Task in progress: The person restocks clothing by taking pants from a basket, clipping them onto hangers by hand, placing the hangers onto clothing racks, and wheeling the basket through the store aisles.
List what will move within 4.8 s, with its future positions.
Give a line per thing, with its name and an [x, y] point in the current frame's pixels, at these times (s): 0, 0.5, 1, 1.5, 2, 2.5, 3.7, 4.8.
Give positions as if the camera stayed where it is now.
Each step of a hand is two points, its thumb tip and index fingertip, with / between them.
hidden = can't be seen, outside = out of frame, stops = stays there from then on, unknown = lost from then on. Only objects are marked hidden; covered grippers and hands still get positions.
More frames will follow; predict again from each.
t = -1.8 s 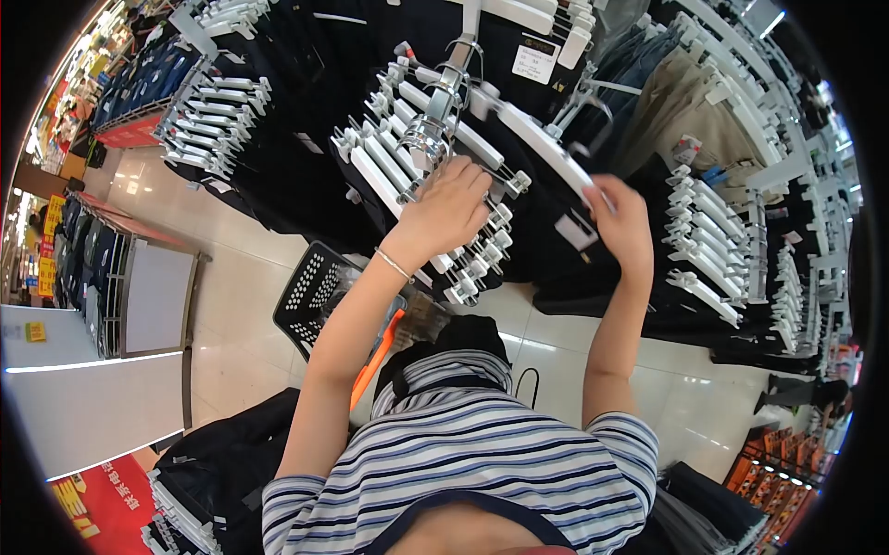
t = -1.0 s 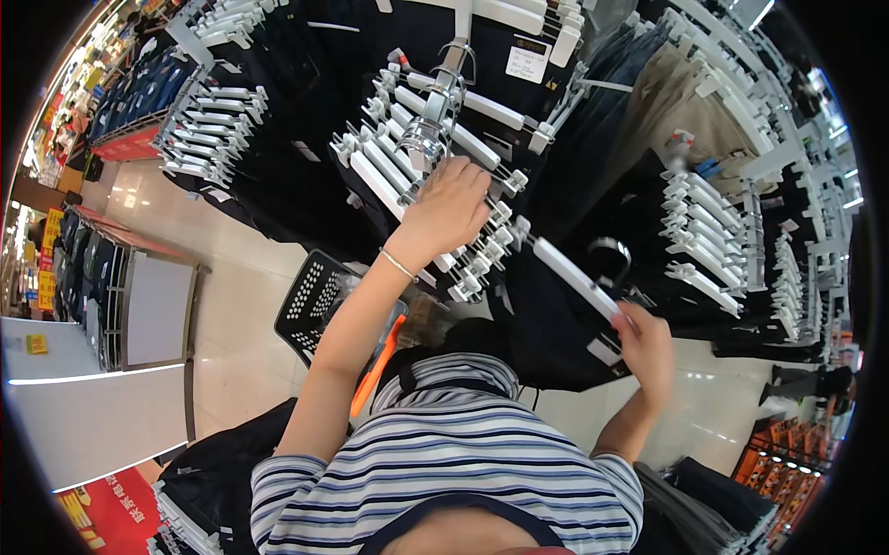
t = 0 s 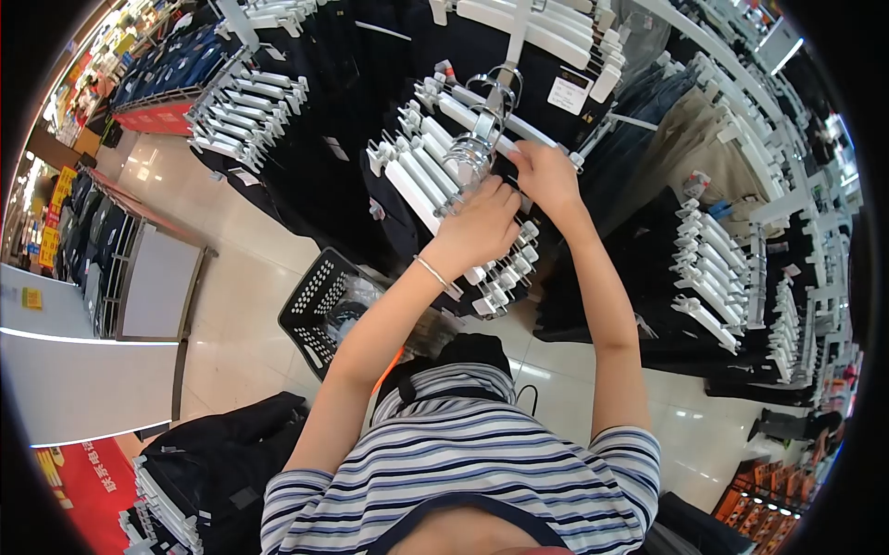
black pants on white clip hanger: [497, 146] [498, 163] [505, 170] hidden hidden hidden hidden hidden
black shopping basket with orange handle: [333, 308] [333, 308] [333, 308] [333, 308] [333, 308] [333, 308] [333, 308] [310, 333]
left hand: [512, 223]/[510, 210] [515, 220]/[512, 204] [519, 221]/[516, 203] [528, 224]/[536, 204] [524, 227]/[536, 204] [526, 228]/[533, 208] [509, 252]/[532, 231] [384, 363]/[373, 368]
right hand: [515, 153]/[517, 156] [512, 177]/[510, 162] [538, 182]/[528, 165] [555, 214]/[542, 201] [553, 203]/[546, 197] [568, 186]/[582, 175] [559, 215]/[562, 200] [495, 257]/[503, 252]

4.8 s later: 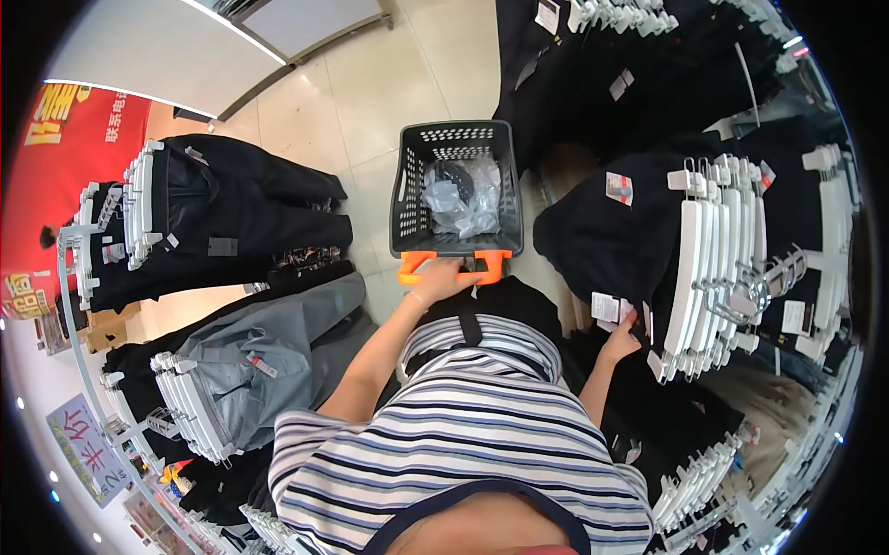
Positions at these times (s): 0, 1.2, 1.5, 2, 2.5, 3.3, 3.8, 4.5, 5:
black shopping basket with orange handle: [456, 194] [373, 141] [354, 144] [346, 167] [336, 224] [378, 368] [392, 416] [389, 477] [390, 506]
left hand: [480, 279]/[462, 270] [441, 194]/[427, 197] [426, 183]/[413, 186] [438, 181]/[425, 186] [427, 202]/[422, 215] [441, 304]/[447, 309] [422, 346]/[425, 347] [404, 428]/[408, 428] [410, 470]/[414, 469]
right hand: [634, 310]/[638, 312] [456, 190]/[451, 156] [441, 183]/[436, 151] [440, 175]/[426, 145] [419, 178]/[395, 154] [401, 283]/[395, 290] [377, 335]/[374, 340] [370, 423]/[369, 425] [343, 500]/[316, 493]

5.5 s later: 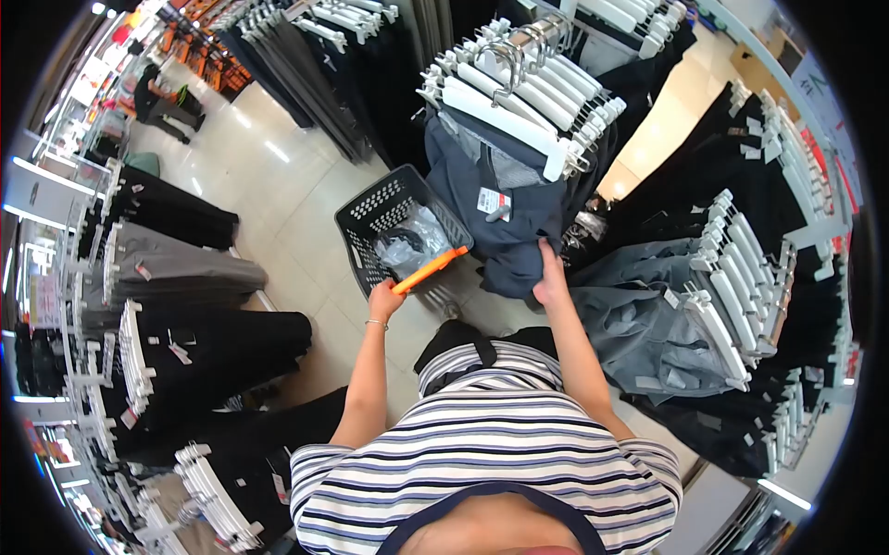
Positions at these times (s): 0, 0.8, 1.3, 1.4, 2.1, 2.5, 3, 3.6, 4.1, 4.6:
dark blue-gray pants on white hanger: [497, 205] [528, 217] [529, 230] [524, 231] [521, 224] [518, 229] [516, 228] [498, 201] [482, 185] [473, 190]
left hand: [409, 292]/[396, 287] [536, 258]/[533, 260] [507, 264]/[492, 291] [511, 295]/[512, 285] [533, 276]/[545, 264] [515, 250]/[521, 252] [499, 256]/[512, 256] [506, 270]/[499, 258] [506, 245]/[500, 246] [494, 252]/[489, 248]
right hand: [543, 238]/[532, 235] [539, 278]/[551, 259] [596, 263]/[573, 248] [594, 267]/[573, 251] [574, 275]/[568, 259] [594, 282]/[585, 272] [572, 285]/[569, 269] [534, 255]/[527, 242] unknown

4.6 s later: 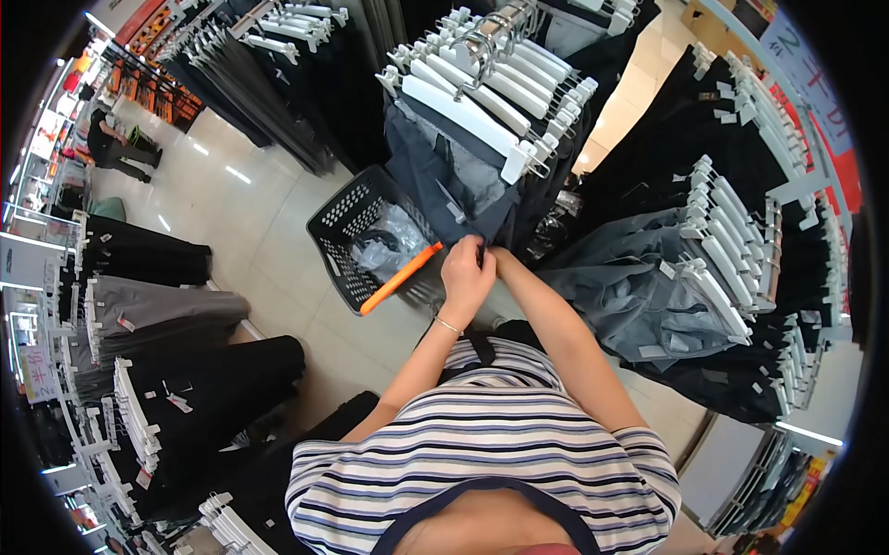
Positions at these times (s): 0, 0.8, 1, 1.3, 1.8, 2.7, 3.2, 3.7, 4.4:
black shopping basket with orange handle: [375, 239] [375, 239] [375, 239] [375, 239] [375, 240] [370, 258] [335, 243] [291, 221] [248, 183]
dark blue-gray pants on white hanger: [449, 187] [464, 184] [469, 190] [476, 195] [444, 213] [416, 210] [414, 189] [414, 181] [248, 97]
left hand: [486, 251]/[480, 247] [462, 234]/[467, 226] [465, 229]/[476, 225] [473, 242]/[475, 249] [443, 255]/[431, 247] [425, 285]/[407, 302] [380, 254]/[365, 273] [328, 223]/[319, 241] [273, 187]/[265, 206]

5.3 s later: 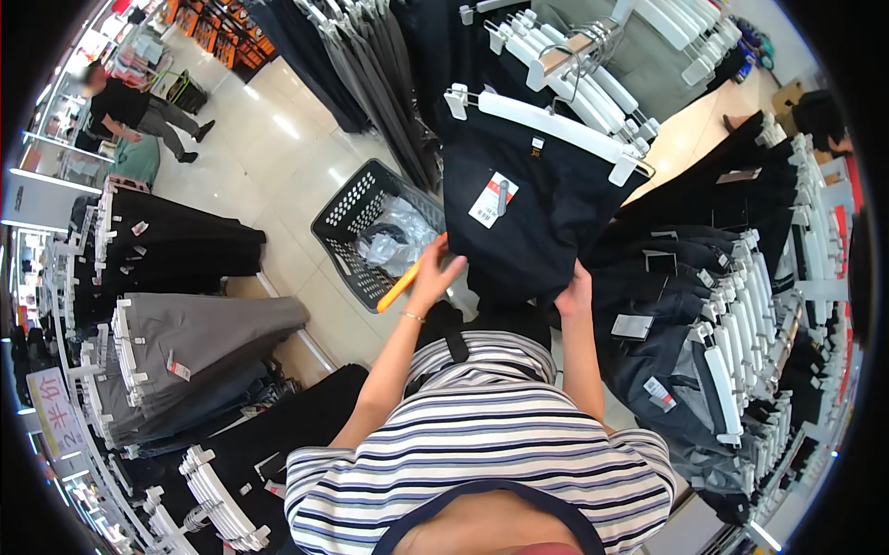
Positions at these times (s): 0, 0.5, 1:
black pants with red-and-white tag: [528, 201] [525, 207] [503, 195]
left hand: [463, 260]/[447, 239] [477, 278]/[480, 264] [454, 230]/[482, 229]
right hand: [571, 253]/[554, 243] [582, 252]/[563, 240] [503, 281]/[498, 266]

